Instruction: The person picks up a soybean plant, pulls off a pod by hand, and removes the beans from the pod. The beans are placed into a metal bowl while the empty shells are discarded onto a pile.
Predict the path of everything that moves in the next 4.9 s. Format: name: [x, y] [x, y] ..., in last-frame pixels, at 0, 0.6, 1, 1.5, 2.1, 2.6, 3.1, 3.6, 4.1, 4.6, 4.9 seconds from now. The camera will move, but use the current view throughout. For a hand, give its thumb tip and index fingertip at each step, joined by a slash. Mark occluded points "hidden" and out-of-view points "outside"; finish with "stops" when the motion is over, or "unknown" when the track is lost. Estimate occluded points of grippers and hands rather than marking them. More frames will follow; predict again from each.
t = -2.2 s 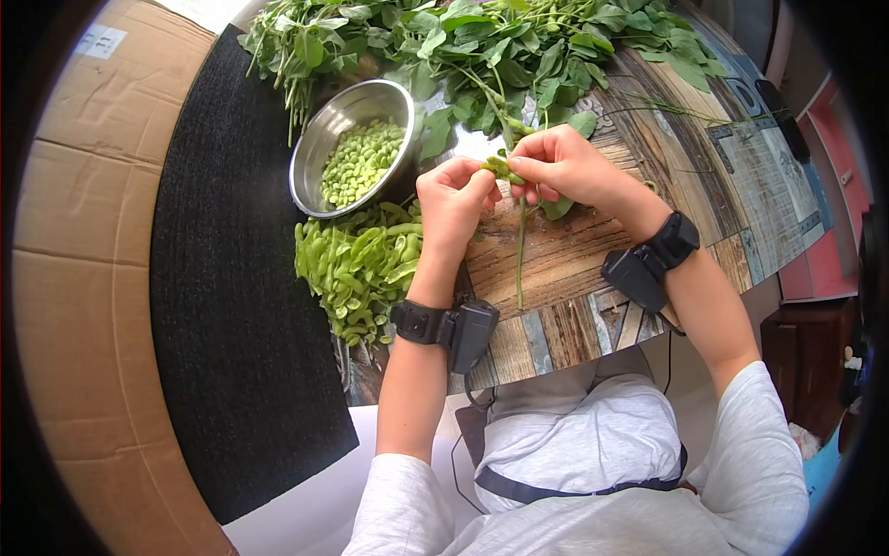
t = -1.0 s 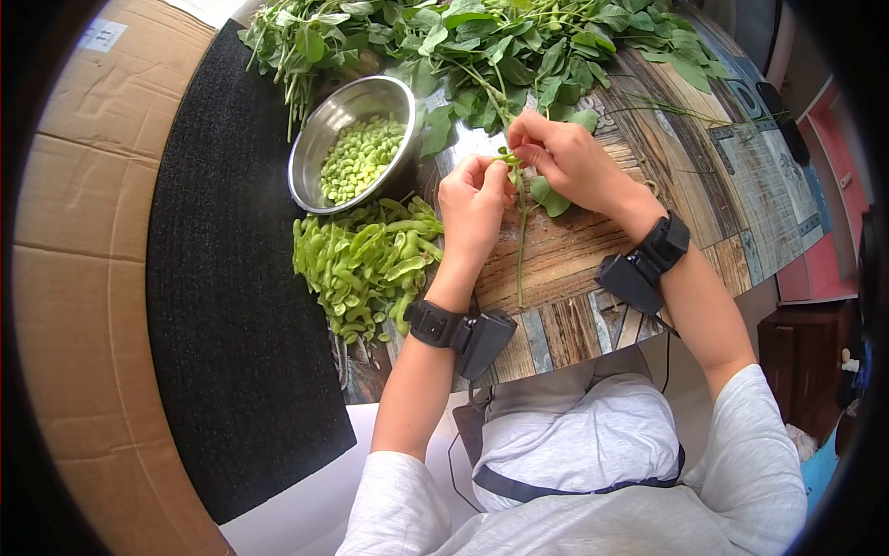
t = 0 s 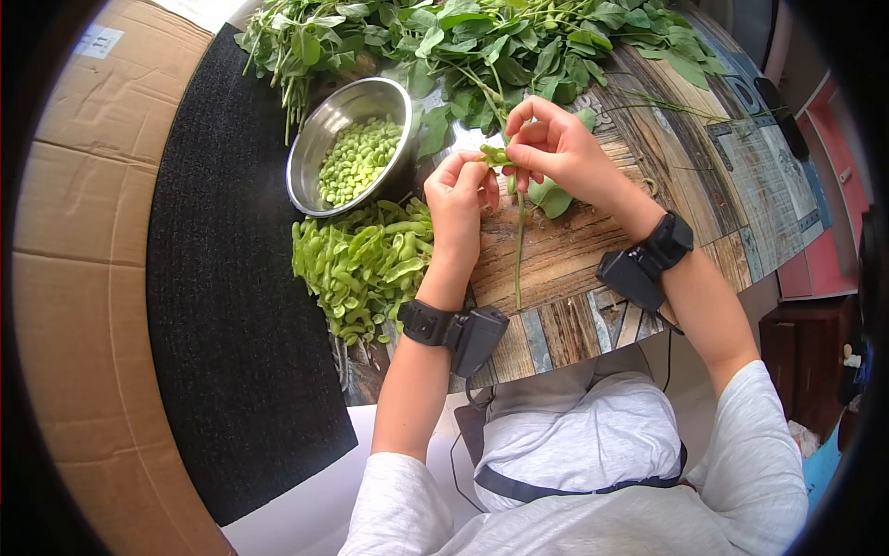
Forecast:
left hand: [480, 158]/[488, 161] [499, 156]/[497, 148] [502, 157]/[495, 139] [504, 158]/[496, 145] [512, 163]/[504, 153] [509, 165]/[505, 155] [496, 159]/[503, 155] [492, 155]/[496, 150] [505, 158]/[505, 146] [494, 158]/[501, 149] [491, 155]/[495, 146]
right hand: [509, 149]/[512, 137] [503, 148]/[510, 130] [507, 145]/[505, 125] [515, 148]/[513, 143] [517, 146]/[515, 141] [518, 151]/[518, 146] [518, 145]/[508, 148] [503, 155]/[494, 142] [506, 145]/[504, 135] [518, 137]/[507, 135] [507, 149]/[515, 146]

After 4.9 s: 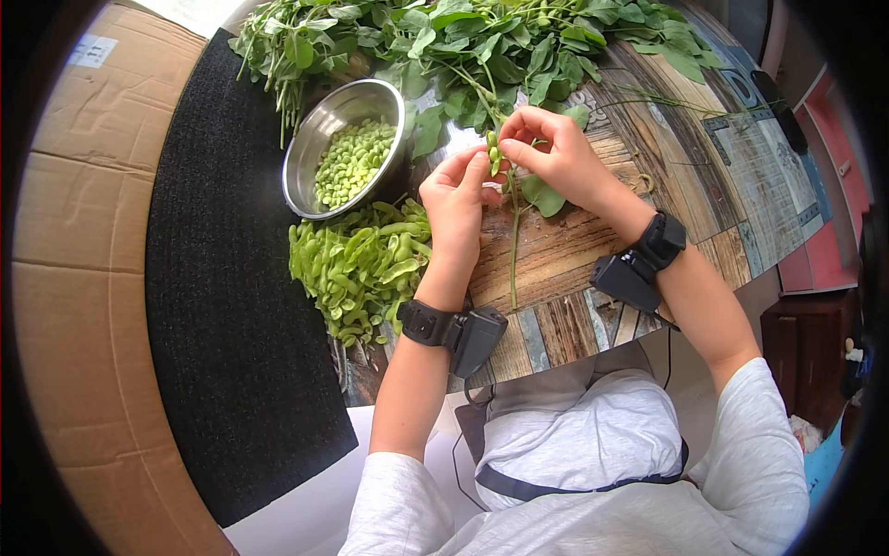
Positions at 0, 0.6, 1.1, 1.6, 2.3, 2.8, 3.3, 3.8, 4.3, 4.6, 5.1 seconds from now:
right hand: [499, 148]/[508, 145] [501, 151]/[512, 143] [500, 146]/[509, 134] [500, 151]/[503, 139] [502, 141]/[507, 140] [521, 106]/[519, 110] [494, 142]/[499, 137] [497, 161]/[509, 149] [514, 130]/[509, 143] [520, 111]/[530, 147] [496, 147]/[502, 147]

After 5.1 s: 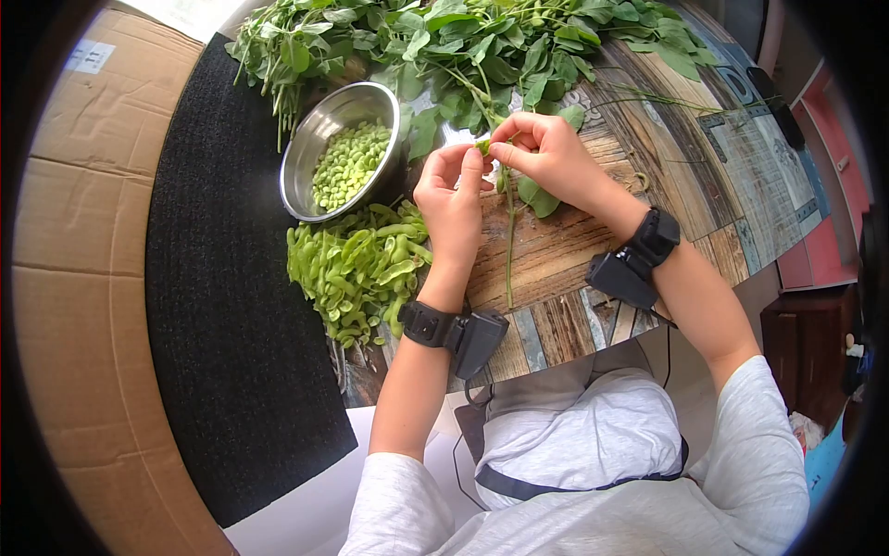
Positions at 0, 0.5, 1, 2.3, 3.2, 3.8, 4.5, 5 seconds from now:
green soybean pod: [482, 146] [488, 145] [485, 143] hidden [425, 144] [336, 206] hidden hidden
left hand: [475, 150]/[474, 146] [480, 151]/[487, 146] [485, 155]/[495, 151] [482, 160]/[486, 152] [458, 164]/[436, 134] [490, 165]/[459, 129] [475, 160]/[478, 148] [471, 155]/[474, 147]
right hand: [490, 147]/[496, 148] [494, 153]/[499, 145] [497, 159]/[497, 148] [548, 55]/[559, 99] [405, 131]/[398, 106] [354, 189]/[355, 180] [450, 100]/[441, 91] [514, 125]/[522, 118]

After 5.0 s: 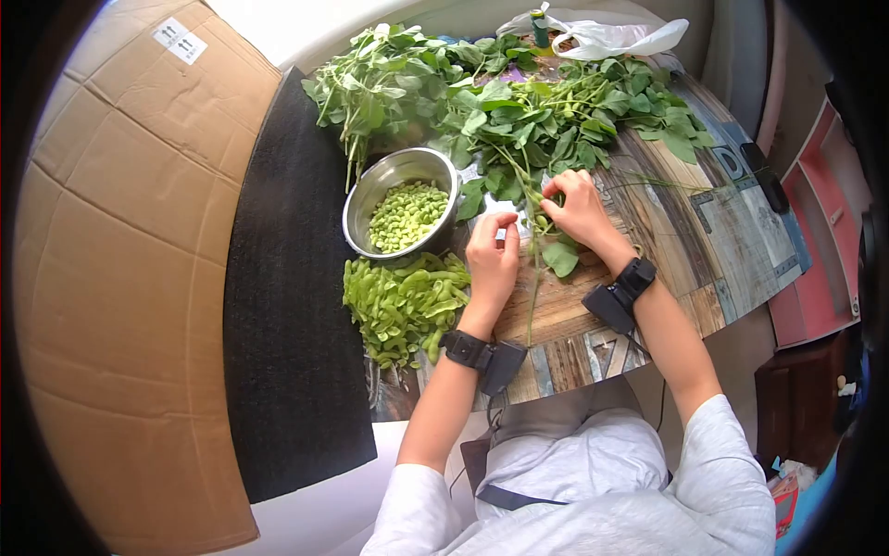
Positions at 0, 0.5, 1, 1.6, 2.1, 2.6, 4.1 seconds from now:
leafy soybean stalk: [536, 229] [573, 237] [578, 242] [579, 240] stops
left hand: [512, 224]/[514, 218] [543, 203]/[537, 189] [546, 195]/[543, 185] [547, 195]/[545, 188] [548, 185]/[546, 181] [547, 188]/[546, 186] [540, 183]/[543, 185]
right hand: [543, 202]/[550, 197] [557, 179]/[555, 180] [560, 176]/[555, 177] [567, 192]/[564, 191] [570, 185]/[566, 183] [566, 185]/[564, 185] [555, 179]/[552, 174]

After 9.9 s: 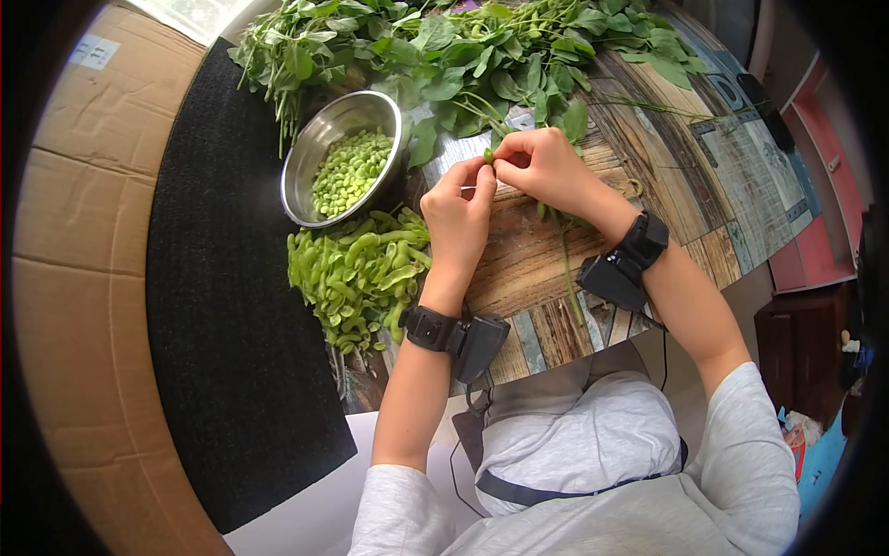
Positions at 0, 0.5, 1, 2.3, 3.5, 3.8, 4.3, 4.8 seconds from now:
left hand: [488, 168]/[484, 159] [478, 170]/[477, 161] [482, 172]/[484, 166] [473, 156]/[466, 149] [479, 162]/[471, 140] [482, 163]/[472, 140] [476, 160]/[467, 147] [479, 166]/[471, 155]

